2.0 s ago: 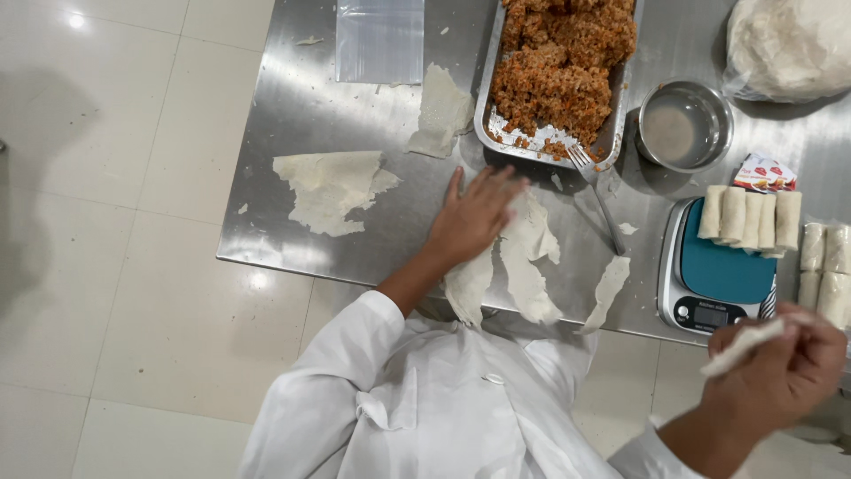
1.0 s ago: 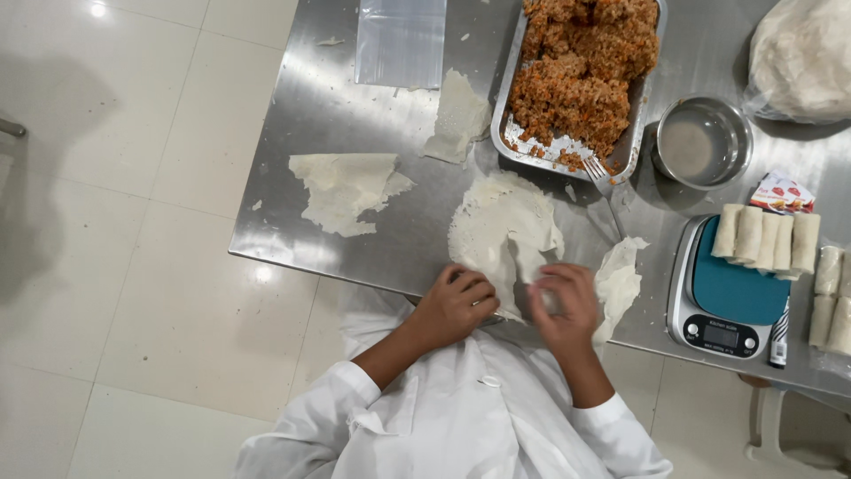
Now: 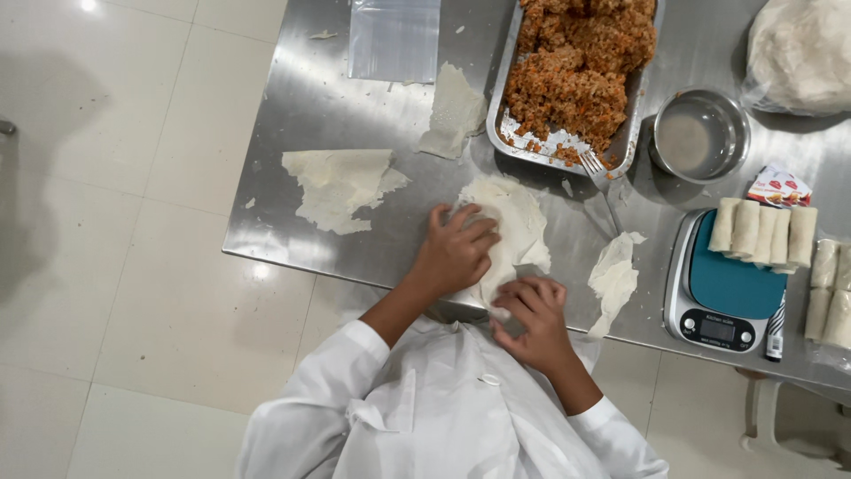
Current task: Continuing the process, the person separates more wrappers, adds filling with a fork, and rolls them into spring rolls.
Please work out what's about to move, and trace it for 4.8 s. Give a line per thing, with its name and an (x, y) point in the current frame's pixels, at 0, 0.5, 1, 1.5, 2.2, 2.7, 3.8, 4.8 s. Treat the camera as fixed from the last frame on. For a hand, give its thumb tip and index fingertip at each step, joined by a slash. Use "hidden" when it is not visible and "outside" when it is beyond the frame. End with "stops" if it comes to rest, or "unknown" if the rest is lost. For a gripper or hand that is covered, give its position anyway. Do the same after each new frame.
torn wrapper made into a spring roll: (505, 239) (491, 241) (495, 245) (497, 248) (495, 244) (499, 249) (494, 226) (493, 224)
metal fork: (605, 190) (605, 190) (605, 190) (605, 190) (634, 154) (603, 161) (611, 196) (611, 196)
left hand: (489, 255)/(500, 246) (531, 278)/(522, 232) (529, 275)/(525, 225) (524, 285)/(539, 264) (507, 321)/(519, 311) (503, 314)/(501, 312) (491, 275)/(492, 261) (475, 255)/(477, 249)
right hand: (496, 320)/(503, 306) (520, 202)/(508, 183) (577, 142)/(578, 136) (606, 231)/(626, 208) (652, 167)/(639, 146) (626, 180)/(600, 165) (498, 276)/(498, 262) (506, 264)/(508, 255)

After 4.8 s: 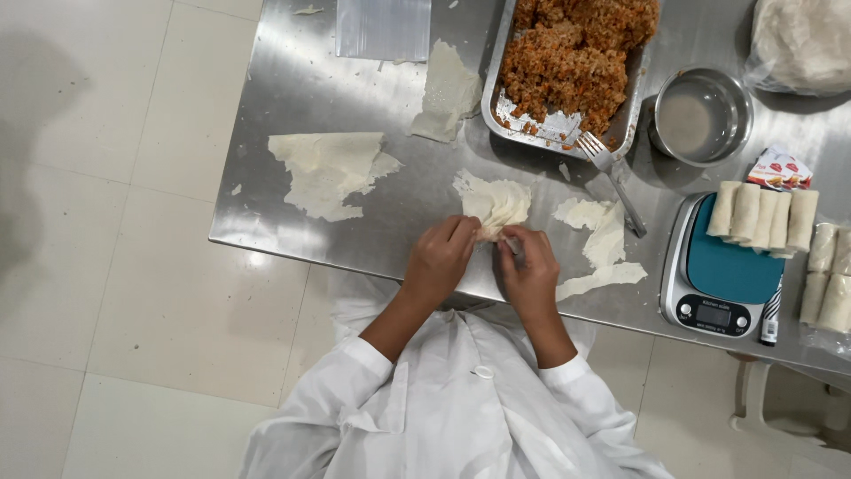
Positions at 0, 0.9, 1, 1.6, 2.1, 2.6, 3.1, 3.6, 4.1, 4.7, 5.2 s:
torn wrapper made into a spring roll: (492, 210) (496, 217) (496, 216) (493, 215) (495, 215) (493, 209) (497, 210) (501, 223) (502, 220) (504, 224) (504, 216)
left hand: (473, 242)/(475, 235) (495, 262)/(506, 239) (495, 261)/(505, 240) (492, 265)/(504, 242) (492, 265)/(502, 240) (489, 259)/(491, 237) (493, 225)/(489, 222) (484, 249)/(498, 245) (488, 249)/(506, 239) (493, 241)/(495, 232) (496, 223)/(492, 214)
right hand: (505, 251)/(507, 241) (533, 221)/(527, 203) (533, 212)/(523, 200) (510, 210)/(523, 213) (510, 273)/(517, 248) (500, 245)/(496, 234) (509, 227)/(506, 221) (671, 158)/(682, 158) (495, 256)/(494, 213) (509, 250)/(511, 240) (520, 228)/(516, 219)

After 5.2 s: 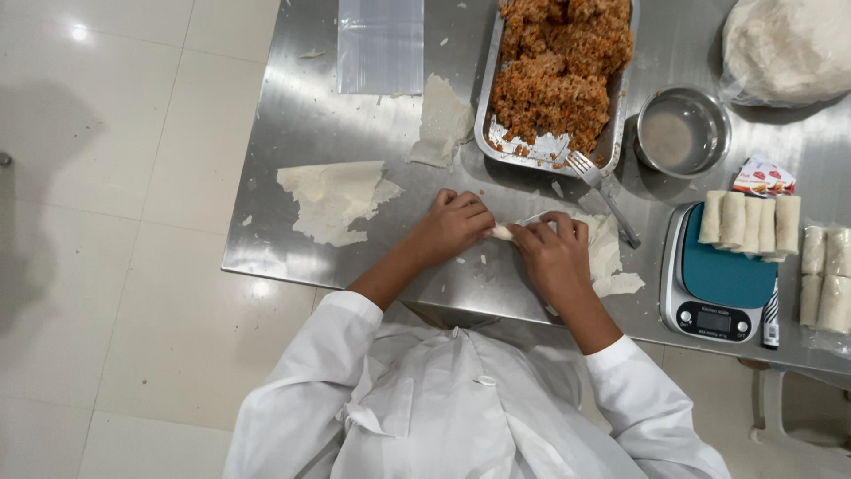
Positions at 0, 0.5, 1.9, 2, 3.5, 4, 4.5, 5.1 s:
large torn wrapper scrap: (335, 198) (335, 198) (335, 198) (335, 198) (420, 102) (424, 93) (416, 90) (388, 94)
narrow torn wrapper strip: (605, 255) (605, 255) (605, 255) (601, 258) (466, 160) stops
plastic bag of round wrappers: (790, 48) (790, 48) (790, 48) (790, 48) (849, 3) (833, 45) (682, 97) (482, 166)
left hand: (494, 239)/(490, 230) (499, 228)/(507, 211) (534, 270)/(538, 263) (539, 277)/(543, 271) (470, 163)/(457, 130) (475, 162)/(463, 132) (456, 144)/(451, 132) (374, 223)/(392, 197)
right hand: (518, 243)/(514, 234) (520, 234)/(518, 216) (648, 284)/(659, 253) (600, 302)/(610, 263) (725, 7)/outside outside unknown

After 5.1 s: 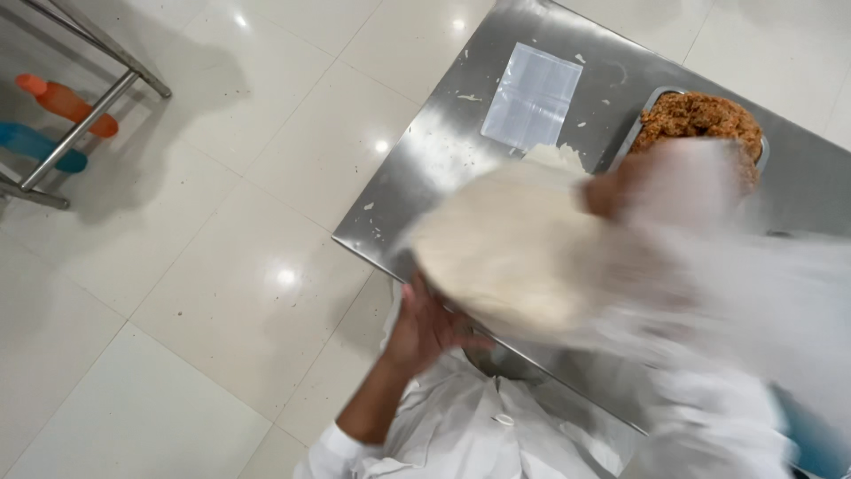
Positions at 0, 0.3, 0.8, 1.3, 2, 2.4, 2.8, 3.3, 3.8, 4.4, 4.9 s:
plastic bag of round wrappers: (512, 250) (404, 224) (340, 228) (340, 234) (340, 225) (344, 221) (343, 219) (352, 214) (349, 213) (356, 215) (388, 213)
left hand: (417, 282)/(432, 262) (367, 260)/(336, 235) (358, 332)/(350, 336) (315, 333)/(313, 309) (268, 240)/(271, 228) (279, 207)/(283, 197) (300, 181)/(312, 162) (339, 164)/(339, 162) (312, 160)/(329, 155) (337, 299)/(334, 283) (432, 315)/(417, 293)
right hand: (700, 161)/(668, 152) (518, 230)/(493, 236) (440, 380)/(432, 361) (369, 338)/(369, 326) (421, 241)/(397, 210) (403, 206)/(407, 190) (388, 172)/(395, 174) (416, 158)/(416, 145) (382, 152)/(392, 152) (321, 289)/(331, 252) (382, 287)/(384, 269)

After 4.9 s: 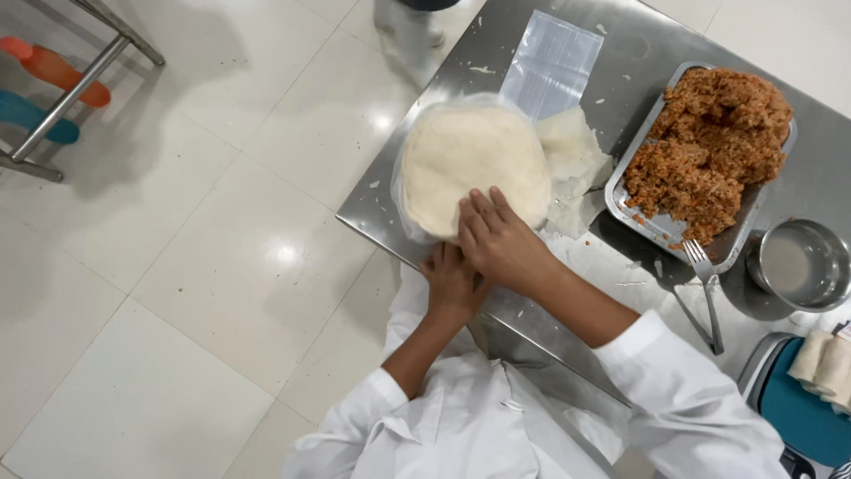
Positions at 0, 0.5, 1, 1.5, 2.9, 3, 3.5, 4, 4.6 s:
plastic bag of round wrappers: (473, 170) (466, 163) (462, 176) (449, 152) (459, 134) stops
thin stack of round wrappers: hidden (468, 152) (487, 124) (520, 53) (542, 297) (547, 290) (547, 293) (547, 287) (562, 288)
left hand: (494, 284)/(481, 259) (460, 265)/(454, 259) (454, 249)/(452, 228) (476, 207)/(510, 177) (505, 311)/(499, 288) (504, 285)/(501, 270) (481, 298)/(476, 279) (501, 302)/(501, 294) (516, 314)/(509, 278)
right hand: (456, 246)/(461, 228) (460, 192)/(466, 198) (540, 108)/(527, 115) outside/(611, 32) (525, 326)/(550, 288) (514, 327)/(542, 287) (475, 347)/(491, 323) (516, 341)/(524, 336) (549, 337)/(535, 311)

